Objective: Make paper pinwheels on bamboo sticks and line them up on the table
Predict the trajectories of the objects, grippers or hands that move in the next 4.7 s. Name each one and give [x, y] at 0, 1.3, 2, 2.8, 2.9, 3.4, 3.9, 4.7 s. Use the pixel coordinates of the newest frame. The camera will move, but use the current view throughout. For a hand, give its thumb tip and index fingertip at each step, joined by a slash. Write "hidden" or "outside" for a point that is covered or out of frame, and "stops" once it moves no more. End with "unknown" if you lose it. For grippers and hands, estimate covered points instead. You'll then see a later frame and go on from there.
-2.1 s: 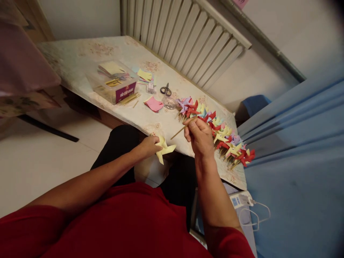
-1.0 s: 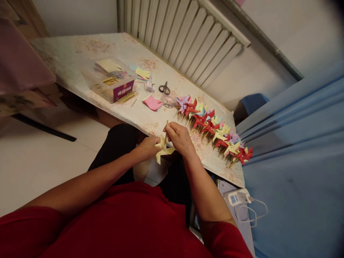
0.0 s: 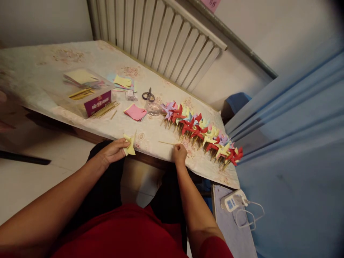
bamboo stick: hidden [172, 158] [169, 166] stops

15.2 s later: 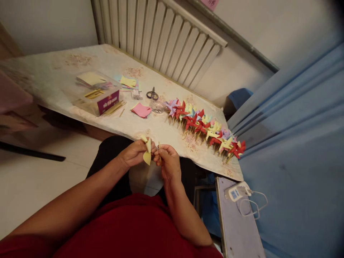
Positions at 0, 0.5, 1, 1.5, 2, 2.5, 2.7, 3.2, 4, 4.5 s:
bamboo stick: [160, 153] [153, 153] [151, 153] stops
right hand: [159, 150]/[159, 148] [152, 151]/[153, 150] [150, 152]/[152, 151] stops

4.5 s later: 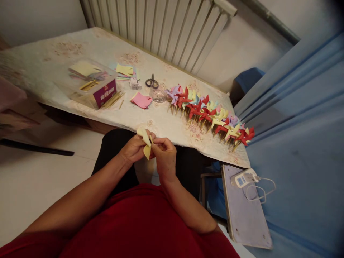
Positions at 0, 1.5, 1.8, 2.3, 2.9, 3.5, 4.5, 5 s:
yellow paper pinwheel: [146, 142] [146, 142] [146, 143] [146, 143] [146, 143] [146, 144] [150, 141] [156, 119]
bamboo stick: [152, 145] [152, 147] [152, 147] [152, 147] [152, 147] [152, 148] [157, 146] [170, 128]
left hand: [151, 140]/[148, 139] [149, 142]/[145, 141] [149, 142]/[145, 142] [150, 142]/[146, 141] [151, 141]/[145, 141] [151, 141]/[146, 142] [153, 139]/[150, 138] [159, 117]/[154, 119]
right hand: [151, 143]/[154, 143] [150, 144]/[151, 145] [151, 144]/[152, 145] [150, 143]/[152, 145] [151, 143]/[152, 146] [151, 145]/[152, 146] [155, 141]/[156, 142] [169, 125]/[170, 125]

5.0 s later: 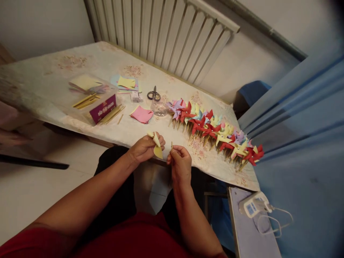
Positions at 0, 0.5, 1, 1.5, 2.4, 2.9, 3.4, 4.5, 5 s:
yellow paper pinwheel: [157, 143] [174, 126] [171, 117] [171, 118] [171, 116] [170, 116] stops
bamboo stick: [172, 152] [178, 139] [179, 122] [177, 123] [177, 123] [179, 121] [179, 116] [176, 117] [174, 123]
left hand: [160, 142]/[154, 142] [174, 124]/[170, 126] [172, 117]/[170, 120] [172, 116]/[172, 120] [172, 116]/[172, 118] [171, 115]/[170, 117] [171, 115]/[169, 115] stops
right hand: [171, 149]/[173, 147] [179, 130]/[181, 130] [178, 116]/[180, 116] [177, 117]/[178, 117] [176, 117]/[176, 118] [179, 115]/[179, 116] [180, 113]/[179, 114] [177, 114]/[177, 115] [173, 117]/[173, 118]

